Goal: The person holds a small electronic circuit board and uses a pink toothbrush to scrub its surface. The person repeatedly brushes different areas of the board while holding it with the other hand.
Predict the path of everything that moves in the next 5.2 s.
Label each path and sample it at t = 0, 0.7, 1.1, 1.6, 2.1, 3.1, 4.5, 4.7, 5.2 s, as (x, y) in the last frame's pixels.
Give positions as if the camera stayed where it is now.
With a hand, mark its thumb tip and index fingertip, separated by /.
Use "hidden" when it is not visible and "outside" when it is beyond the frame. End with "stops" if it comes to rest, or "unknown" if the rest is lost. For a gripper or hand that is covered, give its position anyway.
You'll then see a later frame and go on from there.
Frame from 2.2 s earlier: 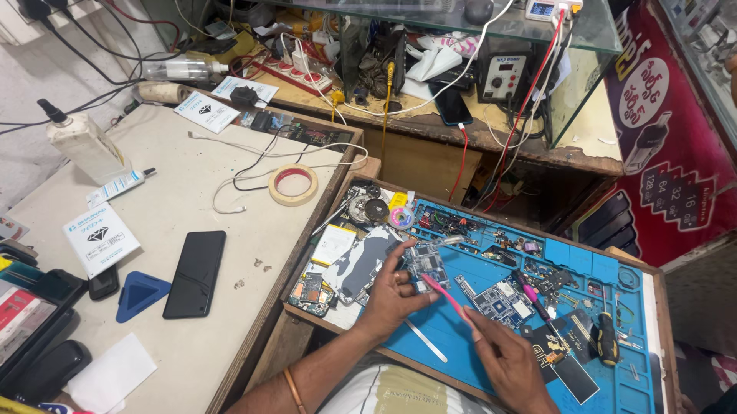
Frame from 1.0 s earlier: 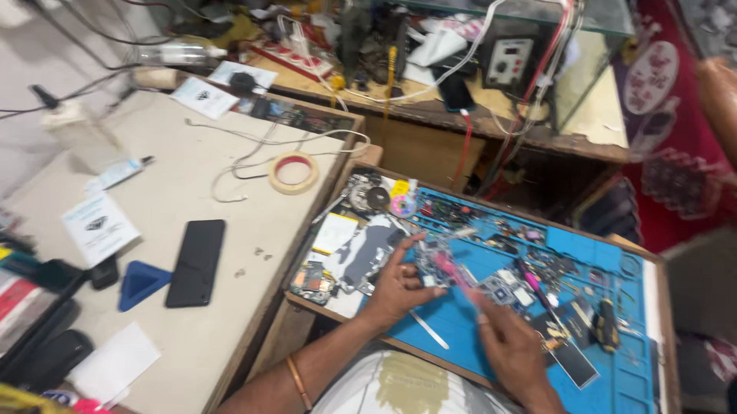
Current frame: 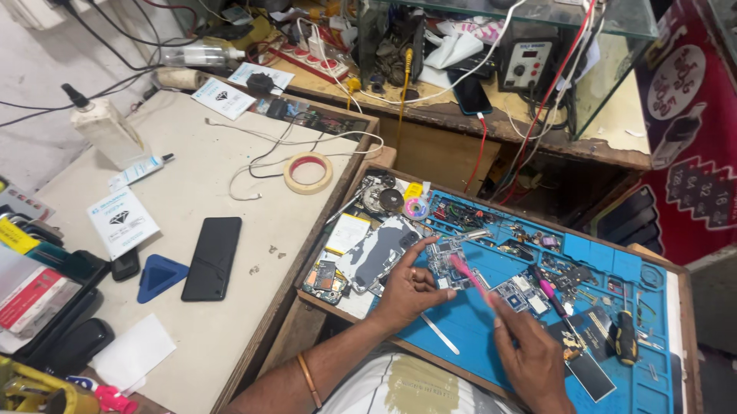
small blue circuit board: (448, 263) (454, 265) (471, 302) (471, 312) (477, 281) (471, 276) (475, 286) (474, 285) (475, 292)
pink toothbrush: (485, 294) (534, 272) (530, 278) (523, 282) (517, 284) (495, 308) (518, 289) stops
left hand: (453, 296)/(436, 239) (450, 296)/(437, 236) (455, 329)/(466, 268) (456, 342)/(477, 278) (450, 292)/(456, 257) (439, 273)/(443, 254) (451, 291)/(454, 287) (447, 290)/(445, 286) (452, 301)/(449, 299)
right hand: (497, 326)/(498, 295) (534, 310)/(538, 284) (537, 311)/(522, 306) (539, 312)/(520, 315) (529, 312)/(516, 324) (499, 328)/(497, 334) (512, 321)/(513, 315) stops

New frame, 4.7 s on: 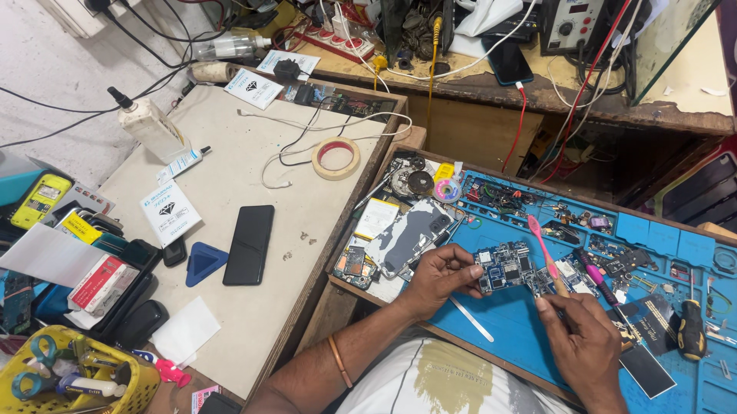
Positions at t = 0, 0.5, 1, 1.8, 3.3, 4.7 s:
small blue circuit board: (506, 266) (506, 273) (504, 269) (511, 302) (514, 293) (516, 296)
pink toothbrush: (554, 269) (558, 268) (558, 268) (558, 270) (568, 268) (586, 264)
left hand: (475, 270)/(474, 267) (481, 281)/(478, 280) (477, 273)/(471, 273) (487, 285)/(487, 284) stops
right hand: (542, 305)/(548, 296) (545, 304)/(553, 296) (543, 305)/(551, 297) (541, 307)/(552, 292) (546, 303)/(556, 287) (564, 299)/(567, 288)

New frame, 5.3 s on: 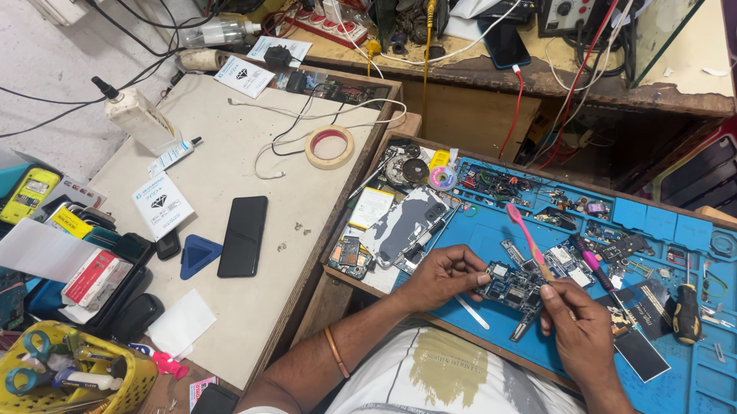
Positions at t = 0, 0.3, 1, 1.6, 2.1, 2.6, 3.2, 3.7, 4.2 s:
small blue circuit board: (512, 289) (516, 295) (517, 298) (519, 305) (519, 305) (520, 301) (508, 262) stops
pink toothbrush: (540, 260) (544, 258) (542, 258) (541, 262) (537, 262) (541, 259) (536, 268) (546, 259) (555, 255)
left hand: (482, 278)/(483, 274) (485, 290)/(497, 263) (487, 289)/(502, 273) (488, 297)/(505, 281) (486, 301)/(504, 275) (489, 294)/(491, 301) (473, 262)/(480, 268) (472, 259)/(477, 266) (477, 268)/(483, 239)
right hand: (544, 291)/(534, 294) (547, 291)/(538, 293) (549, 291)/(536, 293) (550, 292)/(539, 294) (550, 292)/(535, 295) (552, 292)/(539, 293) (540, 298)/(529, 294) (538, 296)/(547, 285) (548, 289)/(551, 281)

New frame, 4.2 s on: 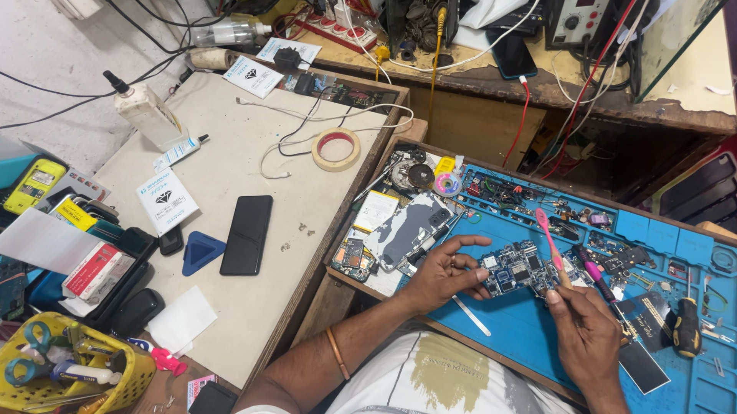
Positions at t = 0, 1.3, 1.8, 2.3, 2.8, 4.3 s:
small blue circuit board: (512, 268) (507, 262) (508, 260) (508, 260) (505, 264) (521, 306)
pink toothbrush: (558, 263) (542, 271) (544, 278) (543, 277) (540, 282) (535, 274)
left hand: (481, 273)/(488, 245) (475, 257)/(481, 239) (470, 253)/(482, 235) (470, 254)/(481, 236) (471, 259)/(480, 239) (484, 296)/(495, 296)
right hand: (551, 296)/(554, 289) (542, 299)/(535, 302) (542, 299)/(532, 303) (543, 299)/(532, 305) (540, 303)/(530, 310) (555, 317)/(537, 303)

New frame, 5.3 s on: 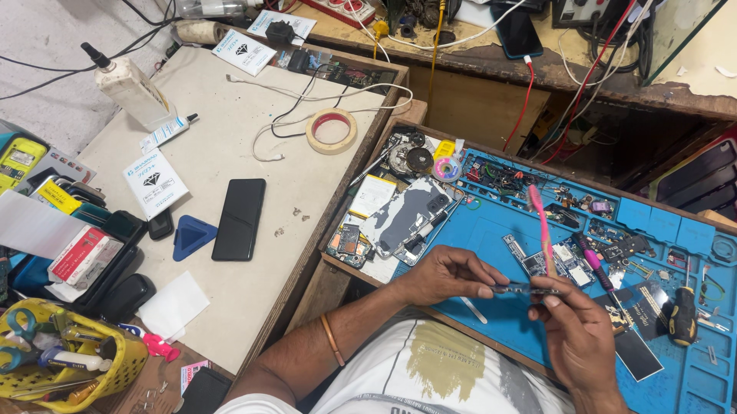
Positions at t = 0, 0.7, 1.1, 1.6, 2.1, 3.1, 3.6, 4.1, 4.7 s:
small blue circuit board: (521, 290) (505, 253) (505, 258) (503, 261) (500, 247) stops
pink toothbrush: (548, 253) (584, 241) (553, 241) (546, 245) (519, 258) stops
left hand: (486, 293)/(487, 286) (471, 239)/(475, 250) (477, 246)/(481, 256) (475, 244)/(479, 253) (467, 235)/(471, 245) (471, 236)/(475, 254) stops
right hand: (552, 298)/(538, 283) (550, 283)/(561, 260) (532, 278)/(541, 257) (527, 280)/(535, 264) (517, 281)/(504, 283) (527, 280)/(512, 287) stops

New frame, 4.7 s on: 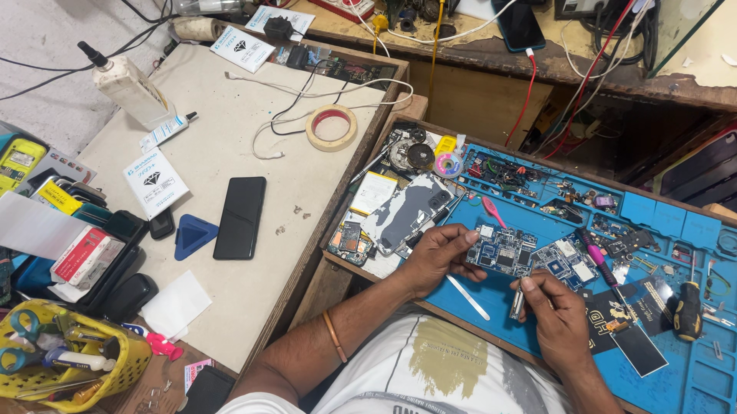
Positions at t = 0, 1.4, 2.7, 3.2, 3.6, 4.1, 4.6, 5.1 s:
small blue circuit board: (503, 250) (504, 250) (497, 236) (509, 229) (508, 241) (491, 232) (481, 219) (485, 221)
pink toothbrush: (522, 258) (522, 258) (521, 257) (531, 264) (538, 266) (580, 247) (510, 257) (499, 256)
left hand: (471, 234)/(477, 252) (472, 234)/(477, 251) (464, 225)/(474, 233) (482, 248)/(485, 217) (489, 269)/(487, 206) (484, 258)/(476, 204) (478, 248)/(465, 196) (479, 252)/(467, 199)
right hand: (527, 283)/(512, 289) (526, 282)/(511, 290) (527, 283)/(512, 282) (527, 284)/(520, 295) (537, 291)/(535, 297) (573, 276)/(568, 284) (522, 292)/(521, 260) (513, 292)/(515, 260)

